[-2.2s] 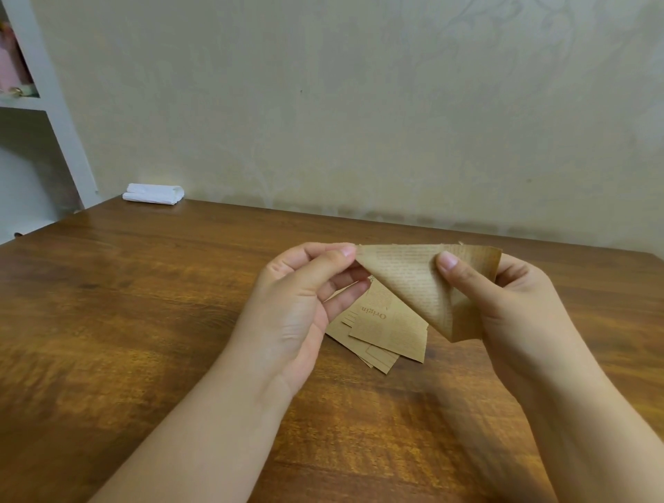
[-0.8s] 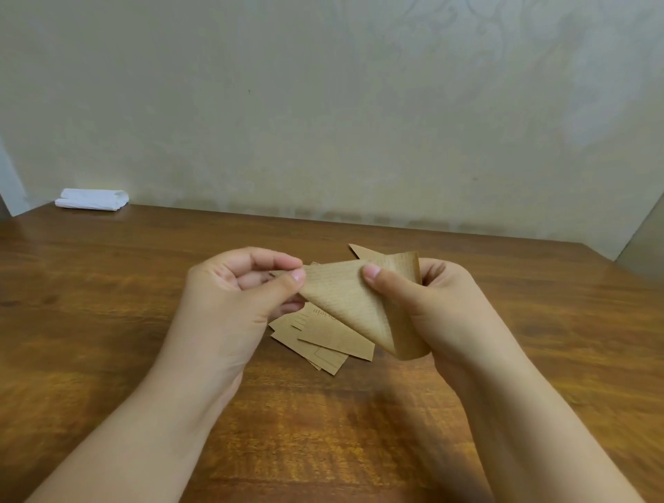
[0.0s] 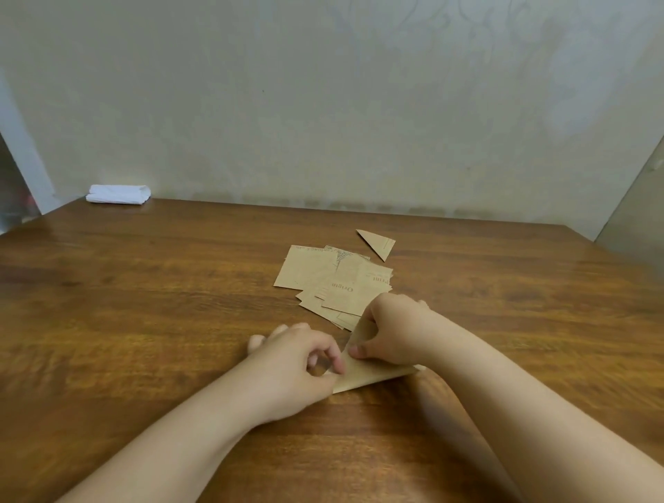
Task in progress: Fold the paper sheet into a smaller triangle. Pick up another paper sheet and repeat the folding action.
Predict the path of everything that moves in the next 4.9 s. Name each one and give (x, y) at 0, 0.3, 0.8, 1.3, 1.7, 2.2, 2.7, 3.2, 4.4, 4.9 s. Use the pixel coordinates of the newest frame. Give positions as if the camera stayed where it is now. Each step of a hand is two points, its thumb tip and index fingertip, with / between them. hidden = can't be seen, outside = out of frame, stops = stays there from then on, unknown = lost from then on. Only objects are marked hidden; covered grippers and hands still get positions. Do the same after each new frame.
brown paper sheet with fine print: (368, 365) (364, 364) (367, 351) (351, 347) (366, 362) (372, 362) (343, 359) (359, 362) (397, 311) (360, 345)
left hand: (343, 365)/(349, 373) (340, 374)/(362, 354) (338, 374)/(355, 354) (340, 377)/(351, 371) (335, 376)/(356, 361) (336, 375)/(357, 362) (325, 389)/(350, 359) (324, 389)/(356, 361) (320, 302)/(307, 314) (346, 333)/(343, 334)
right hand: (343, 344)/(369, 334) (343, 344)/(368, 321) (351, 417)/(325, 394) (320, 378)/(339, 394) (371, 369)/(386, 394) (401, 350)/(413, 360) (310, 385)/(341, 387) (358, 380)/(382, 389) (414, 315)/(424, 316) (427, 367)/(416, 306)

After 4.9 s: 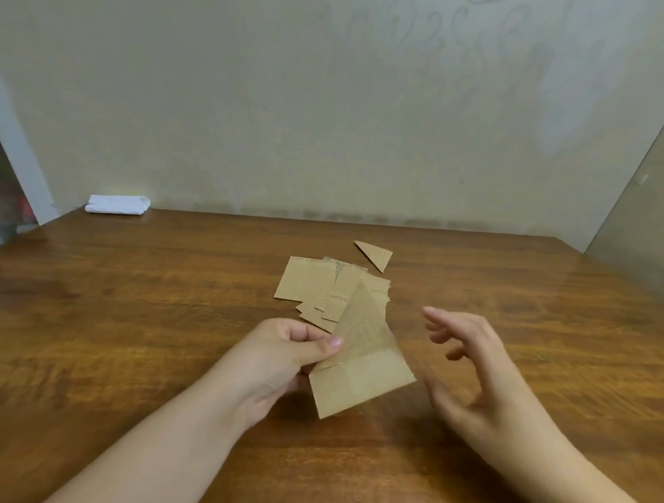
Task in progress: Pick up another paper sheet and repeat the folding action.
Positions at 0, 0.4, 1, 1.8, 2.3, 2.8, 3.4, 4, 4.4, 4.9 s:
brown paper sheet with fine print: (361, 358) (361, 351) (371, 295) (371, 303) (366, 311) (367, 312) (358, 384) (356, 395) (352, 396) (361, 397)
left hand: (347, 346)/(343, 347) (352, 338)/(349, 334) (336, 324)/(342, 293) (332, 322)/(322, 310) (353, 330)/(351, 318) (349, 329)/(348, 322) (345, 395)/(355, 382) (351, 423)/(369, 395) unknown
right hand: (426, 379)/(415, 320) (373, 375)/(370, 345) (387, 332)/(382, 309) (375, 314)/(374, 308) (377, 314)/(373, 323) (362, 328)/(361, 322) (361, 399)/(361, 396) (353, 405)/(365, 391) (329, 426)/(359, 425) (387, 405)/(403, 404)

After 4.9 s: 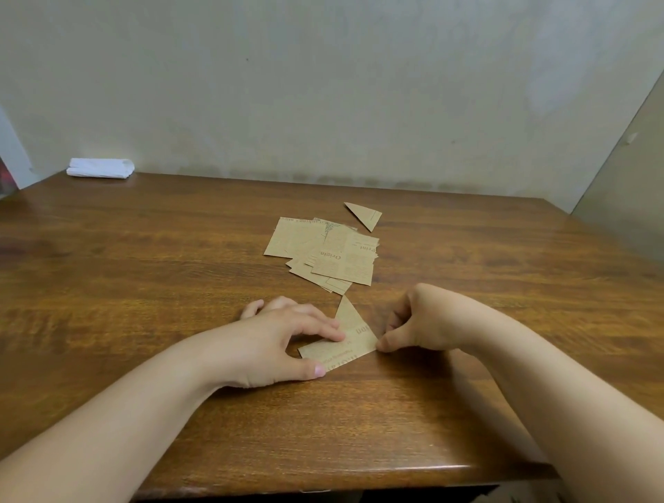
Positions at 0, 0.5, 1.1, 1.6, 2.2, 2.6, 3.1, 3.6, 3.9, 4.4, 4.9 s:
brown paper sheet with fine print: (349, 340) (337, 339) (337, 339) (348, 340) (327, 359) (332, 310) (331, 247) (330, 243) (330, 238) (328, 241) (329, 245)
right hand: (372, 346)/(388, 345) (320, 363)/(354, 360) (314, 362)/(346, 345) (375, 348)/(406, 342) (326, 373)/(323, 346) (340, 319)/(337, 318) (348, 280)/(338, 271) (340, 288)/(334, 281) (350, 272)/(351, 273) (339, 277)/(348, 275) (344, 274)/(353, 277)

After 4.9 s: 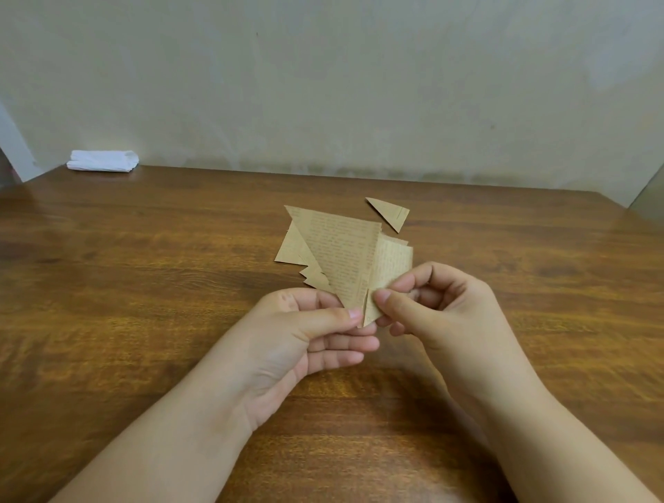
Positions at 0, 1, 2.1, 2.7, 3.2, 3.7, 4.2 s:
brown paper sheet with fine print: (355, 259) (356, 262) (353, 260) (359, 290) (361, 348) (358, 351) (357, 351)
left hand: (368, 322)/(373, 323) (376, 324)/(374, 339) (374, 314)/(385, 327) (388, 342)/(365, 359) (376, 400)/(398, 377) (376, 432)/(400, 387) (380, 433)/(402, 393)
right hand: (373, 296)/(385, 299) (373, 294)/(386, 301) (368, 303)/(396, 265) (376, 338)/(398, 290) (374, 381)/(403, 329) (367, 397)/(388, 400) (368, 397)/(388, 390)

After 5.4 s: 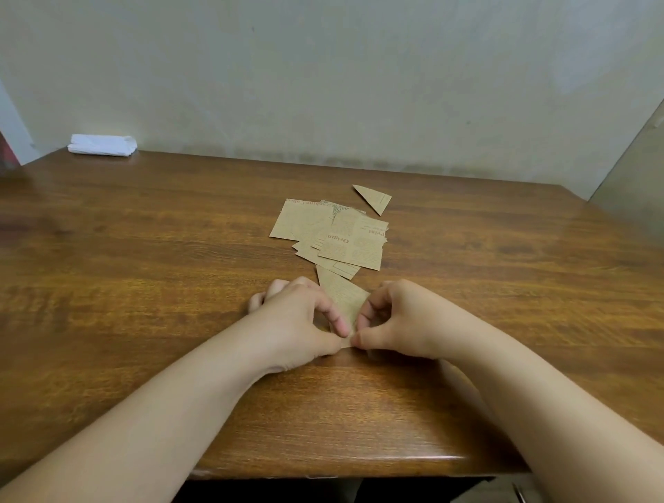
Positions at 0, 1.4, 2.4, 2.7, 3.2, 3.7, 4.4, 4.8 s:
brown paper sheet with fine print: (344, 299) (333, 284) (346, 291) (349, 287) (335, 299) (317, 294) (345, 299) (347, 300)
left hand: (349, 336)/(351, 334) (331, 359)/(352, 343) (353, 320)/(346, 314) (330, 287)/(344, 288) (321, 307)/(325, 313) (314, 323)/(323, 309) (312, 326)/(329, 305) (308, 321)/(311, 297)
right hand: (346, 341)/(362, 340) (330, 332)/(342, 324) (357, 310)/(344, 297) (355, 312)/(339, 289) (351, 296)/(362, 278) (304, 327)/(326, 329) (377, 306)/(394, 307) (399, 282)/(405, 287)

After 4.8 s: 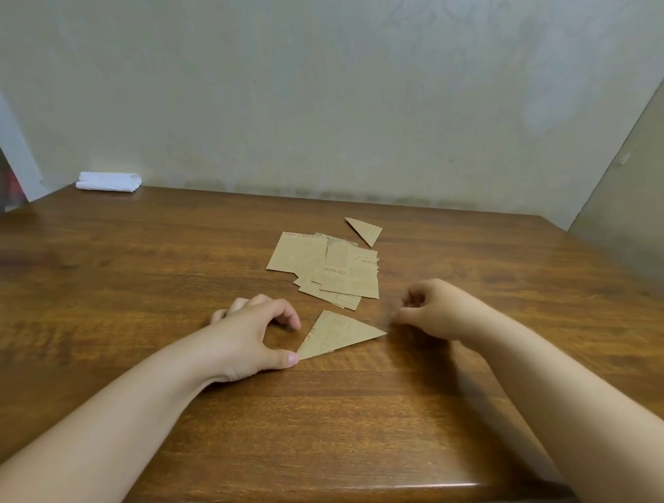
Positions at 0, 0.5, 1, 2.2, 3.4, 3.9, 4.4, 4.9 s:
brown paper sheet with fine print: (336, 333) (340, 281) (367, 211) (359, 192) stops
brown paper sheet printed Origin: (349, 271) (349, 271) (349, 271) (360, 249) (335, 224) (307, 206) (307, 222) (311, 287)
left hand: (302, 352)/(305, 328) (316, 316)/(311, 285) (318, 279)/(325, 268) (311, 278)/(319, 264) (291, 253)/(287, 192) (329, 252)/(324, 244) (305, 243)/(260, 221) (319, 253)/(321, 229)
right hand: (389, 313)/(395, 317) (372, 299)/(375, 293) (392, 231)/(398, 227) (404, 232)/(401, 239) (378, 250)/(365, 231) (373, 232)/(358, 238) (365, 230)/(379, 239) (354, 258)/(359, 235)

